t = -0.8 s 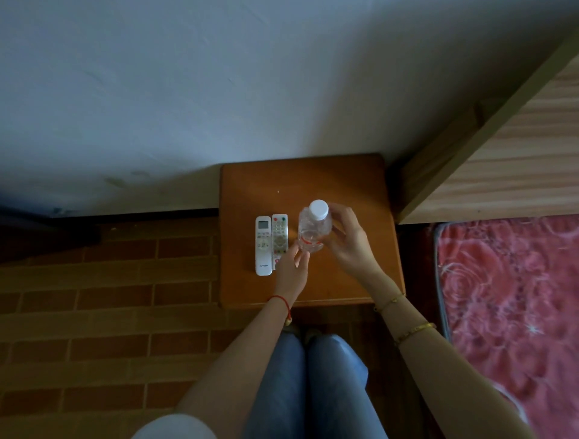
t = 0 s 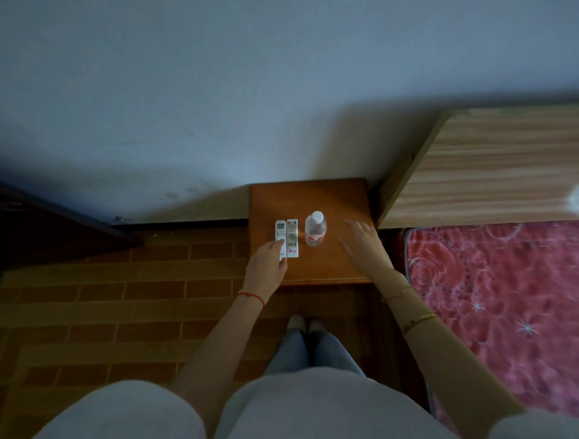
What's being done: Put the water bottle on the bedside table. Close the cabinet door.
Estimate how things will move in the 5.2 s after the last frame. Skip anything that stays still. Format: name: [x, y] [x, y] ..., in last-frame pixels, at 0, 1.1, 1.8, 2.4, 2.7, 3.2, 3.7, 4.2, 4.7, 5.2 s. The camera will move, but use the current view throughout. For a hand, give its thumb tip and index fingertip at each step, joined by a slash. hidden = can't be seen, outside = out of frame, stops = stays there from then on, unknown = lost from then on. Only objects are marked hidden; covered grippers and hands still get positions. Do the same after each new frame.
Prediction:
left hand: [286, 256]/[283, 237] [81, 397]/[60, 367] outside outside unknown
right hand: [340, 239]/[347, 218] [213, 298]/[213, 265] outside outside outside unknown

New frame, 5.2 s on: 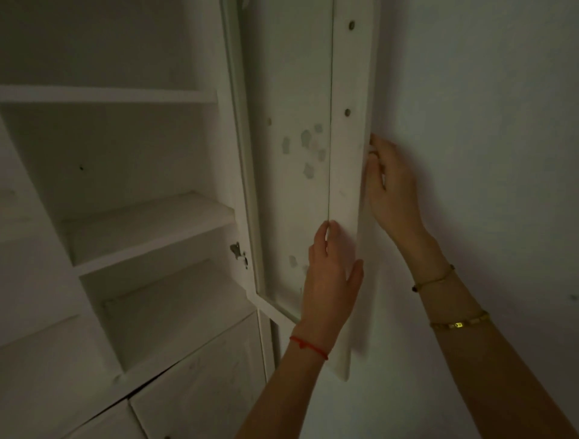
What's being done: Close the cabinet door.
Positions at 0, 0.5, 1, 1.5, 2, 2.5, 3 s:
white cabinet door with glass panel: [303, 154] [294, 153] [235, 149] [198, 149] [207, 152] [208, 151] [202, 153]
left hand: [361, 259]/[334, 220] [345, 270]/[313, 227] [232, 298]/[215, 261] [100, 297]/[76, 261] [63, 272]/[29, 255] [64, 269]/[32, 256] [64, 265]/[44, 254]
right hand: [374, 156]/[368, 135] [352, 164]/[341, 142] [220, 196]/[221, 153] [60, 220]/[57, 159] [41, 209]/[36, 154] stops

